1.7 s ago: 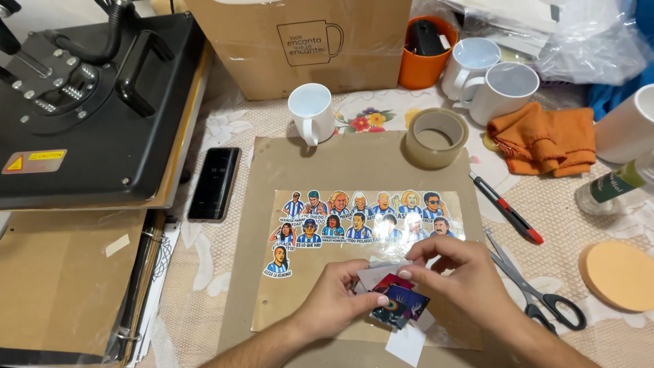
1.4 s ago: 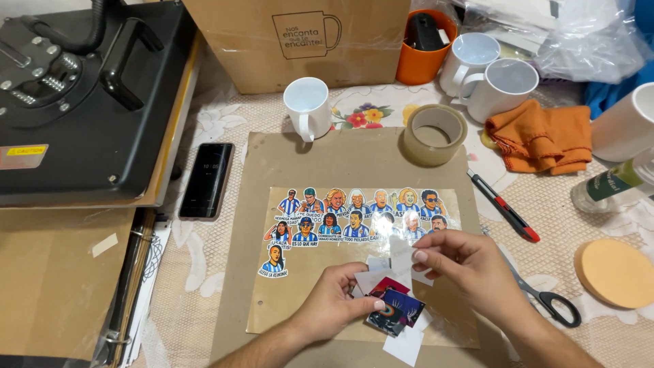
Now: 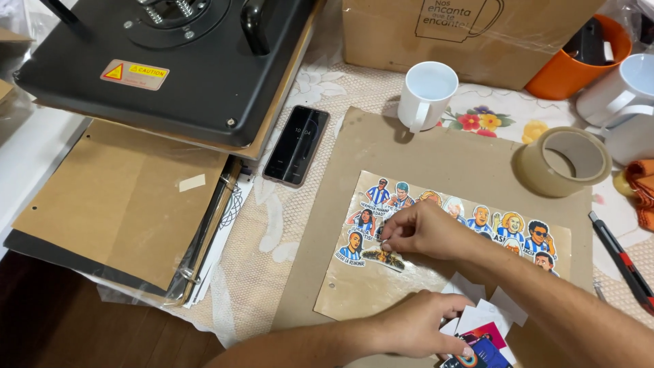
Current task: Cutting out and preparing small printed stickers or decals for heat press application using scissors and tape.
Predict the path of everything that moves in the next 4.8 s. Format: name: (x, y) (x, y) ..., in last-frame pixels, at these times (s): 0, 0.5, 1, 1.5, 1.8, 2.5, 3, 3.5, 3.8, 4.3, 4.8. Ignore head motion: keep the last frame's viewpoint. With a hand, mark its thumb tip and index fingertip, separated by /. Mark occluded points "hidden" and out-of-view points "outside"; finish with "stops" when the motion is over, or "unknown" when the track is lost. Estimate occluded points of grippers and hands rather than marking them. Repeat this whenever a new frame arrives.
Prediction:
bunch of printed stickers: (478, 342) (478, 348) (480, 349) (478, 347) (479, 346) (486, 324) (499, 334) (519, 341) stops
roll of clear packing tape: (564, 162) (564, 162) (564, 162) (564, 162) (564, 162) (564, 162) (564, 162) (564, 162) (564, 162) (559, 155) outside
left hand: (467, 354)/(475, 316) (466, 356)/(474, 314) (467, 354)/(475, 318) (467, 355)/(475, 321) (468, 352)/(472, 317) (471, 313)/(466, 290) (470, 322)/(466, 287) (450, 293)/(458, 285) (456, 304)/(464, 297) (447, 300)/(457, 294) (489, 173)/(505, 159)
right hand: (382, 248)/(386, 247) (381, 249)/(377, 231) (388, 241)/(385, 225) (393, 230)/(392, 208) (479, 237)/(475, 220) (480, 310)/(482, 287) (488, 319)/(493, 276) (534, 291)/(542, 268) (569, 273)/(574, 256) (527, 174)/(540, 151) (636, 218)/(640, 205)

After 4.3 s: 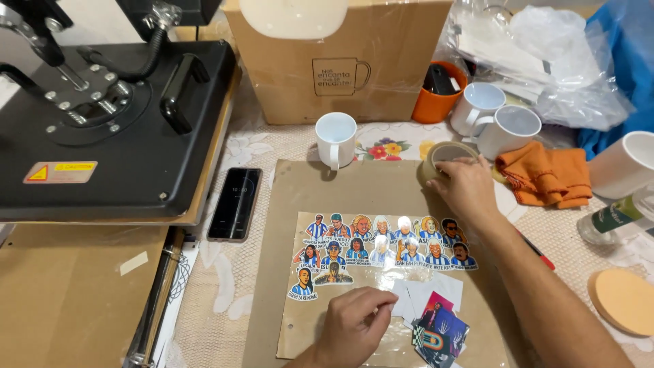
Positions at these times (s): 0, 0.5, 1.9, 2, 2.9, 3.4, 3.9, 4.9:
roll of clear packing tape: (448, 164) (481, 151) (437, 218) (448, 224) (438, 227) (475, 238) (505, 238) (486, 308)
left hand: (390, 306)/(396, 298) (361, 189)/(369, 177) (398, 236)/(398, 159) (404, 233)/(412, 159) (417, 230)/(418, 175) (474, 265)/(458, 236) (458, 249)/(448, 240) (463, 283)/(486, 287)
right hand: (430, 184)/(434, 164) (486, 198)/(479, 188) (525, 277)/(626, 194) (500, 290)/(554, 162) (474, 274)/(482, 201) (464, 269)/(507, 210) (470, 266)/(506, 232) (512, 294)/(455, 218)

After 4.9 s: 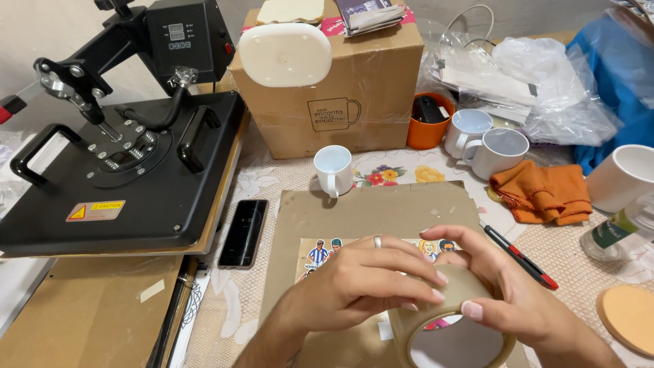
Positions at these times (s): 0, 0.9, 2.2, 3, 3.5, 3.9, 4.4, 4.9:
roll of clear packing tape: (450, 322) (407, 262) (401, 290) (401, 289) (405, 299) (403, 299) (404, 298) (404, 293)
black-handled scissors: (592, 355) (592, 355) (592, 355) (592, 355) (551, 345) (552, 347) (587, 365) (497, 304)
left hand: (414, 295)/(436, 299) (369, 217)/(373, 225) (388, 230)/(415, 233) (396, 242)/(409, 250) (391, 238)/(410, 255) (400, 238)/(411, 251) (402, 236)/(411, 250) (401, 225)/(420, 240)
right hand: (464, 306)/(423, 238) (388, 314)/(422, 301) (389, 304)/(391, 278) (392, 297)/(393, 275) outside/(562, 349) outside/(557, 351) outside/(590, 343) (495, 332)/(498, 299)

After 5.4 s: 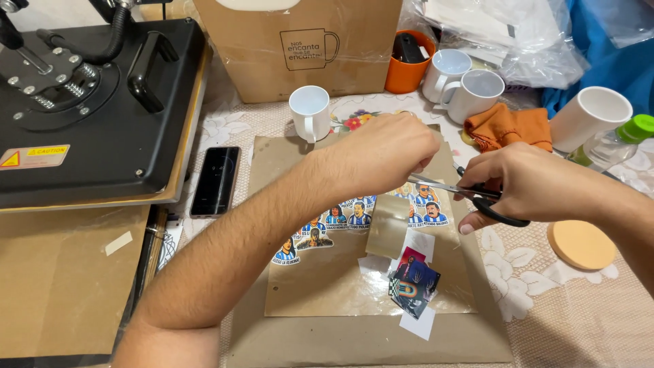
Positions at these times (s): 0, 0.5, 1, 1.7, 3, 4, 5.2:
black-handled scissors: (470, 194) (467, 193) (469, 191) (458, 188) (459, 196) (454, 193) (449, 196)
left hand: (392, 158)/(411, 170) (395, 158)/(412, 169) (401, 149)/(404, 149) (294, 117)/(279, 82) (313, 104)/(304, 93) (395, 127)/(390, 129) (396, 180)/(392, 180)
right hand: (462, 234)/(466, 206) (461, 232)/(470, 205) (461, 230)/(463, 200) (465, 227)/(466, 198) (464, 228)/(467, 202) (456, 218)/(467, 201) (450, 233)/(448, 204)

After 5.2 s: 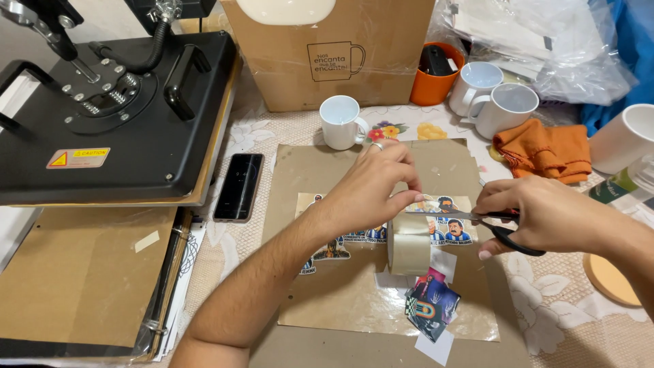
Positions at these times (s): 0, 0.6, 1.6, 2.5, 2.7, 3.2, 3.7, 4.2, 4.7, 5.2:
roll of clear packing tape: (410, 243) (409, 241) (408, 240) (408, 240) (411, 243) (415, 245) (423, 246) (423, 231) (412, 243) (406, 233)
black-handled scissors: (478, 218) (476, 215) (474, 218) (472, 213) (466, 209) (508, 157) (378, 126) (412, 131) (453, 248) (433, 241)
left hand: (421, 198)/(417, 197) (422, 196)/(416, 196) (332, 124)/(325, 134) (402, 200)/(397, 167) (413, 216)/(411, 199) (414, 210)/(412, 211) (408, 219)/(408, 219) (416, 203)/(432, 184) (420, 208)/(418, 209) (412, 196)/(415, 199)
right hand: (478, 256)/(476, 225) (477, 251)/(475, 223) (479, 250)/(478, 222) (475, 236)/(481, 217) (475, 221)/(469, 207) (485, 145)/(500, 140) (366, 135)/(373, 132) (388, 133)/(404, 136) (421, 264)/(444, 251) (407, 244)/(419, 252)

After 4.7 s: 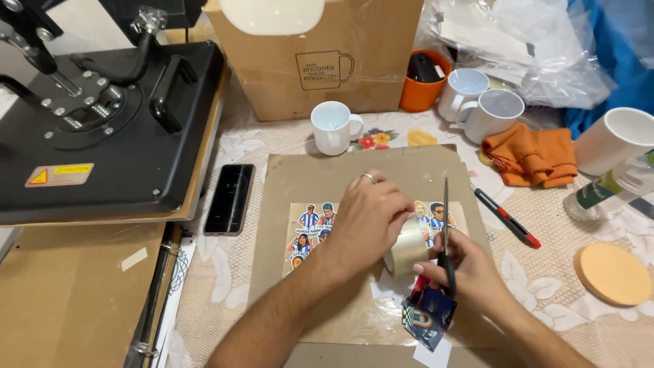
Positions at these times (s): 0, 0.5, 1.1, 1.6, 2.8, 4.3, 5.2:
roll of clear packing tape: (406, 246) (400, 237) stops
black-handled scissors: (447, 250) (427, 244) (479, 241) (482, 218) (474, 208) (472, 213) (468, 214)
left hand: (413, 212)/(410, 213) (405, 200)/(407, 203) (421, 204)/(419, 207) (419, 191)/(416, 194) (419, 185)/(416, 189) (323, 130)/(297, 132) (333, 136)/(322, 139)
right hand: (415, 267)/(437, 254) (401, 247)/(413, 256) (455, 269)/(461, 250) (484, 261)/(485, 224) (477, 244)/(470, 214) (476, 249)/(473, 217) (472, 248)/(473, 218)

